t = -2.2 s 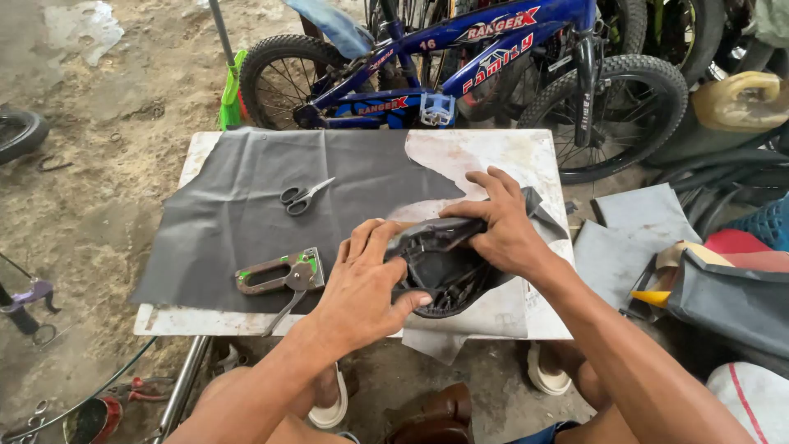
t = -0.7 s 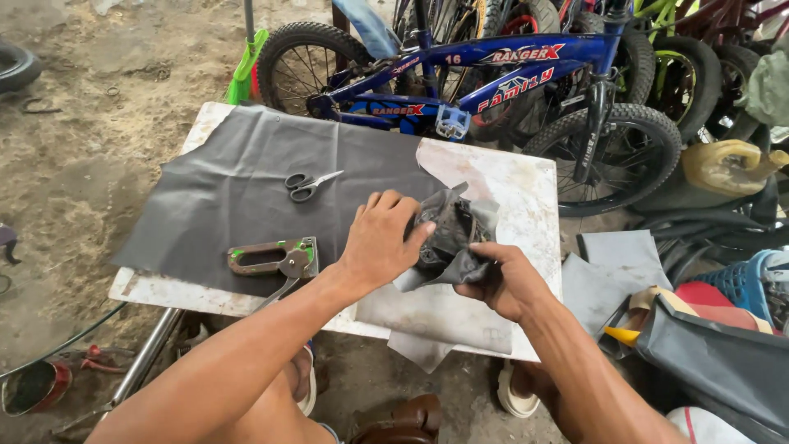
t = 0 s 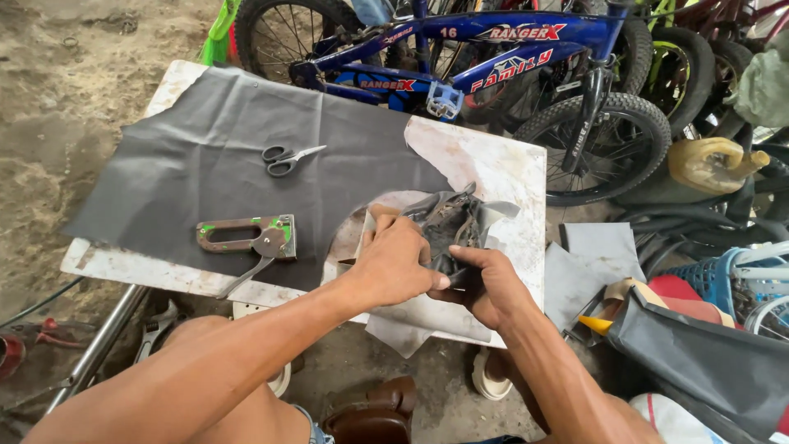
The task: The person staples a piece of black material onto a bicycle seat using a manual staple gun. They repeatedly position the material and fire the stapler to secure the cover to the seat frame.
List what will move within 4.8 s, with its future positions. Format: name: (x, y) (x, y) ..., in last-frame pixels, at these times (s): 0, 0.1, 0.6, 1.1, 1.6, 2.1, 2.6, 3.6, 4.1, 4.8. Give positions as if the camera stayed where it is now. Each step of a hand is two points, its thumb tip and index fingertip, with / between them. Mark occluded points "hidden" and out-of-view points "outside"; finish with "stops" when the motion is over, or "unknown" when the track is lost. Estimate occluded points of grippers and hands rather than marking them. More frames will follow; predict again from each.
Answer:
bicycle seat with black vinyl cover: (451, 234) (448, 235) (442, 238) (443, 246) (445, 250) (440, 253) (441, 245) (460, 254) (462, 260) (453, 268)
left hand: (444, 288)/(419, 273) (440, 285)/(415, 273) (436, 273)/(423, 264) (431, 266)/(420, 264) (434, 270)/(421, 268) (438, 282)/(426, 277) (438, 275)/(424, 270) (452, 292)/(454, 280) (459, 278)/(440, 265) (403, 316)/(411, 314)
right hand: (456, 247)/(443, 255) (454, 246)/(444, 254) (443, 263)/(436, 248) (445, 268)/(441, 252) (450, 272)/(444, 251) (431, 298)/(442, 260) (444, 288)/(448, 256) (459, 283)/(455, 265) (463, 278)/(461, 264) (474, 284)/(464, 272)

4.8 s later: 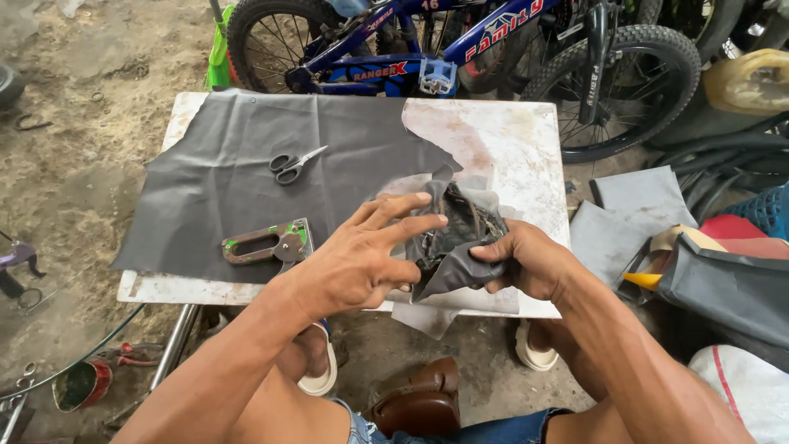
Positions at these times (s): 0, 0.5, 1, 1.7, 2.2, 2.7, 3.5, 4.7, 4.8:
bicycle seat with black vinyl cover: (454, 237) (449, 240) (458, 198) (448, 196) (434, 228) (428, 225) (425, 224) (427, 223) (430, 206)
left hand: (396, 287)/(402, 284) (427, 288)/(418, 281) (461, 273)/(441, 251) (453, 273)/(444, 242) (442, 267)/(451, 229) (434, 283)/(458, 265) (449, 292)/(444, 276) (415, 267)/(420, 262) (419, 256)/(423, 254)
right hand: (475, 249)/(467, 239) (468, 266)/(459, 246) (458, 251)/(473, 217) (451, 248)/(456, 215) (459, 230)/(443, 227) (457, 234)/(435, 246) (443, 258)/(435, 236) (434, 250)/(435, 233) (437, 244)/(442, 221)

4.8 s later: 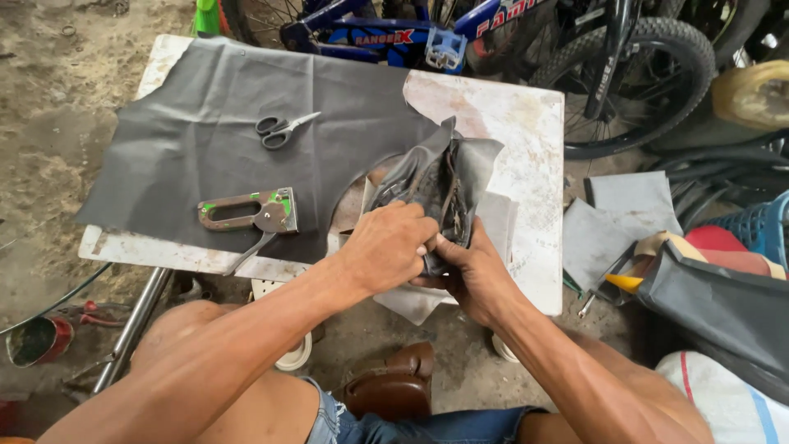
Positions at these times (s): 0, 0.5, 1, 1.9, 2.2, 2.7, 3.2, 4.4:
bicycle seat with black vinyl cover: (434, 195) (445, 155) (453, 152) (441, 155) (442, 148) (442, 172) stops
rusty green manual staple gun: (251, 212) (251, 212) (251, 212) (251, 212) (251, 212) (251, 212) (238, 221) (230, 216)
left hand: (418, 247)/(422, 244) (430, 190)/(430, 183) (445, 203)/(446, 192) (444, 213)/(441, 187) (443, 216)/(445, 187) (290, 209)/(274, 188) (253, 269)/(229, 216) (423, 224)/(424, 213)
right hand: (437, 235)/(444, 211) (442, 198)/(447, 177) (443, 225)/(455, 185) (447, 233)/(449, 196) (441, 222)/(447, 185) (426, 221)/(442, 192) (422, 220)/(443, 193) (438, 197)/(444, 190)

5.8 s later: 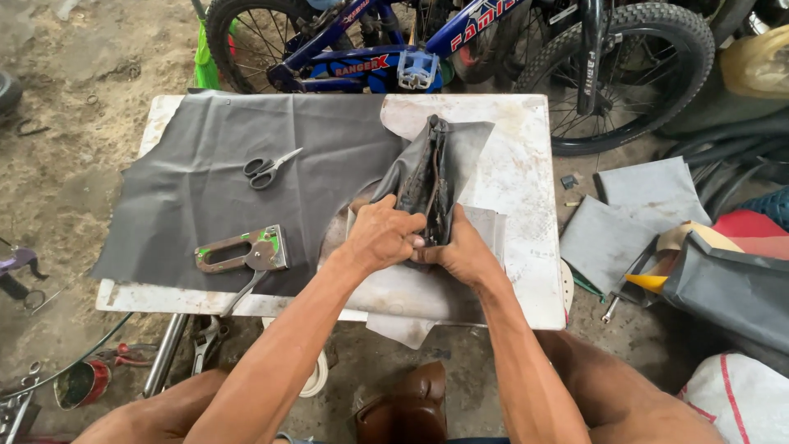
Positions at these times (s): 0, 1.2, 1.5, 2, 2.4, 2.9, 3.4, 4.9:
rusty green manual staple gun: (245, 252) (245, 252) (245, 252) (238, 257) (249, 259) (369, 291) (372, 280) (367, 288)
left hand: (419, 241)/(412, 233) (427, 231)/(424, 227) (366, 207)/(362, 190) (264, 294)/(236, 261) (248, 289)/(243, 258) (368, 312)/(357, 309) (376, 295)/(365, 291) (392, 299)/(356, 300)
right hand: (413, 253)/(434, 211) (417, 242)/(424, 216) (427, 232)/(438, 215) (422, 238)/(442, 209) (413, 244)/(433, 203) (414, 242)/(436, 208) (414, 240)/(437, 219) (406, 239)/(429, 205)

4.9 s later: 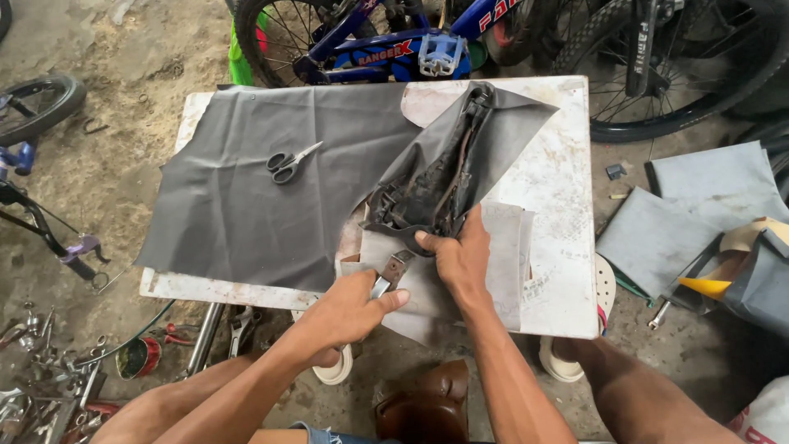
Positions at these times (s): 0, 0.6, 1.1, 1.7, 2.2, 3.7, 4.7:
bicycle seat with black vinyl cover: (439, 175) (428, 172) (428, 176) (429, 176) (430, 183) (427, 208) (367, 231)
rusty green manual staple gun: (383, 284) (387, 272) (391, 273) (400, 269) (400, 272) (273, 235) (173, 276)
left hand: (405, 296)/(373, 295) (406, 284)/(385, 288) (414, 280)/(386, 282) (427, 279)/(392, 282) (422, 287)/(391, 278) (299, 261)/(260, 232) (276, 314)/(277, 245)
right hand: (422, 235)/(448, 199) (423, 238)/(441, 207) (421, 240)/(439, 215) (424, 239)/(433, 230) (425, 245)/(437, 227) (449, 214)/(441, 207) (383, 239)/(387, 245)

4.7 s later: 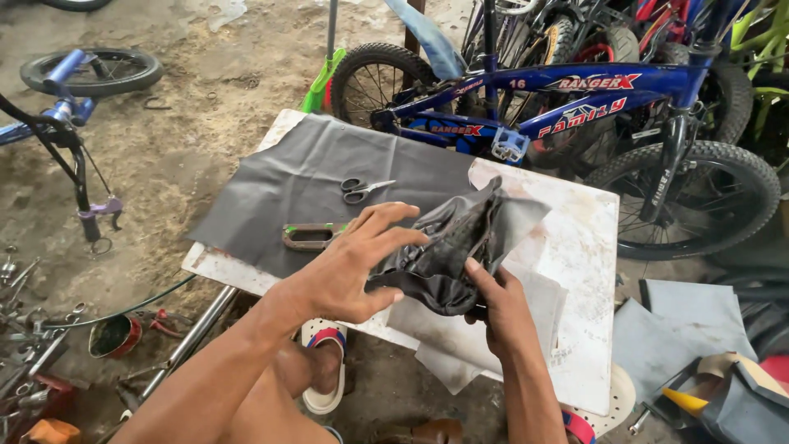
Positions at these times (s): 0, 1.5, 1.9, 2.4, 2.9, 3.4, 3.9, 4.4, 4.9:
bicycle seat with black vinyl cover: (454, 253) (511, 268) (521, 267) (519, 265) (514, 265) (517, 263) (514, 259) (509, 255) (513, 270)
rusty green manual staple gun: (323, 238) (323, 238) (347, 267) (504, 320) (450, 322) (431, 321) (440, 316) (445, 312) (439, 323)
left hand: (394, 296)/(426, 237) (324, 282)/(322, 236) (351, 284)/(349, 273) (507, 366)/(530, 321) (454, 345)/(462, 329) (461, 319)/(441, 321) (474, 314)/(445, 325) (481, 318)/(452, 324) (470, 333)/(440, 332)
right hand: (473, 262)/(464, 269) (519, 274)/(519, 264) (526, 273)/(540, 255) (525, 271)/(540, 259) (523, 271)/(537, 261) (522, 272)/(526, 260) (519, 269)/(518, 262) (514, 269)/(511, 264) (513, 280)/(510, 270)

